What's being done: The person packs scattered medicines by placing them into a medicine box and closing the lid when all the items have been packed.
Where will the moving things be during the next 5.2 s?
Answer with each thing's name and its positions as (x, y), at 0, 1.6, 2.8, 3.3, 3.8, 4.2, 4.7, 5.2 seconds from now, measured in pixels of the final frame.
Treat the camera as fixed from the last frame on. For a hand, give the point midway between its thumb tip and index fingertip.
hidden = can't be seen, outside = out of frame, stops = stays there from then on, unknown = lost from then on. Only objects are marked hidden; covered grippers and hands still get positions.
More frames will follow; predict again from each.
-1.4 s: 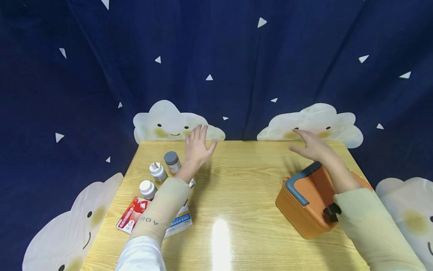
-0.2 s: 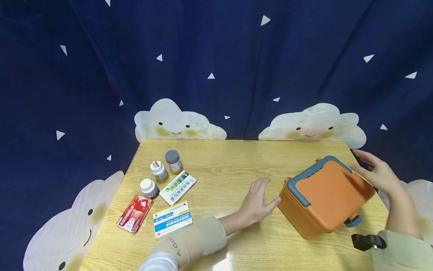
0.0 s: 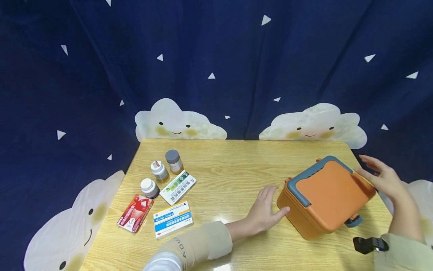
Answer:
orange medicine box with gray handle: (325, 198) (325, 197) (318, 195) (310, 193) (301, 192) (294, 190) (283, 189) (275, 187)
left hand: (285, 196) (297, 196) (288, 192) (277, 188) (267, 184) (260, 182) (250, 176) (241, 173)

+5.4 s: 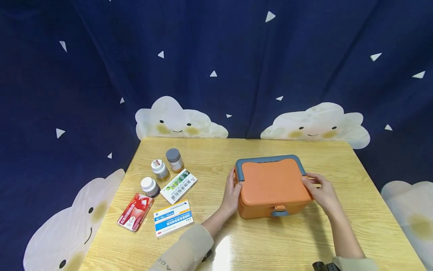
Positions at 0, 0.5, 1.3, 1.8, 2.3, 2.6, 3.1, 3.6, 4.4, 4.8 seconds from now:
orange medicine box with gray handle: (273, 187) (266, 186) (256, 186) (251, 187) (249, 187) stops
left hand: (239, 172) (233, 171) (224, 169) (220, 169) (218, 170) (217, 171) (217, 171) (216, 171) (218, 183) (221, 186)
right hand: (306, 176) (298, 176) (288, 178) (284, 180) (282, 181) (281, 182) (280, 182) (281, 182) (278, 189) (278, 191)

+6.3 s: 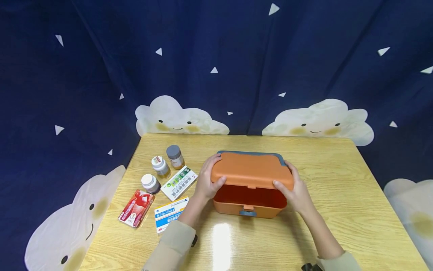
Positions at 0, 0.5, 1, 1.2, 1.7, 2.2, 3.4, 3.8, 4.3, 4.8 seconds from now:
left hand: (226, 167) (226, 154) (227, 144) (226, 140) (219, 136) (222, 137) (223, 148) (224, 152) (224, 149) (223, 148)
right hand: (282, 170) (289, 161) (289, 151) (291, 145) (289, 142) (285, 142) (277, 151) (275, 156) stops

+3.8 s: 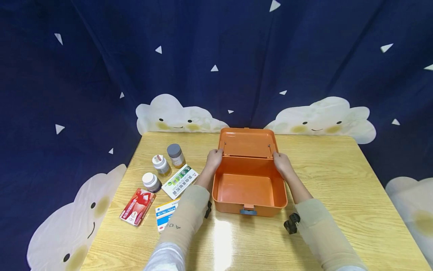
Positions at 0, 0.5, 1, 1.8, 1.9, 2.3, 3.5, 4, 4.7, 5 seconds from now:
left hand: (225, 150) (225, 148) (224, 147) (223, 147) (224, 147) (223, 147) (220, 148) (215, 153) (206, 170) (202, 179)
right hand: (276, 155) (276, 154) (275, 154) (279, 161) (280, 165) (280, 173) (283, 175) stops

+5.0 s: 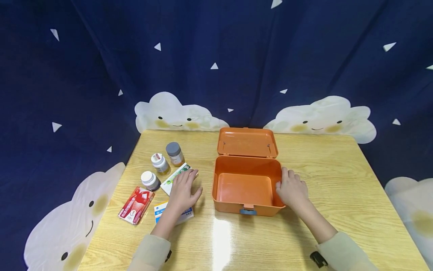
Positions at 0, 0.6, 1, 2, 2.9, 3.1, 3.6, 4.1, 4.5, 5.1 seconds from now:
white medicine carton with blue and yellow stripes: (174, 212) (174, 212) (174, 212) (174, 211) (174, 211) (174, 211) (177, 206) (179, 198) (182, 191) (189, 183)
left hand: (201, 179) (194, 194) (192, 202) (186, 208) (186, 208) (186, 208) (186, 204) (188, 195) (192, 187) (198, 180)

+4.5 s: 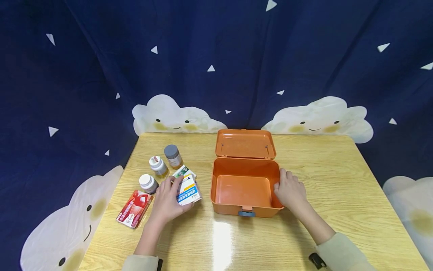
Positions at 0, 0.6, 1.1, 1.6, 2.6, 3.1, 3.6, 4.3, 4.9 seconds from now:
white medicine carton with blue and yellow stripes: (180, 193) (187, 185) (196, 178) (210, 173) (235, 170) (242, 171) (247, 174) (253, 179) (254, 182)
left hand: (190, 190) (196, 182) (205, 176) (221, 171) (245, 171) (253, 173) (259, 176) (264, 182) (264, 186)

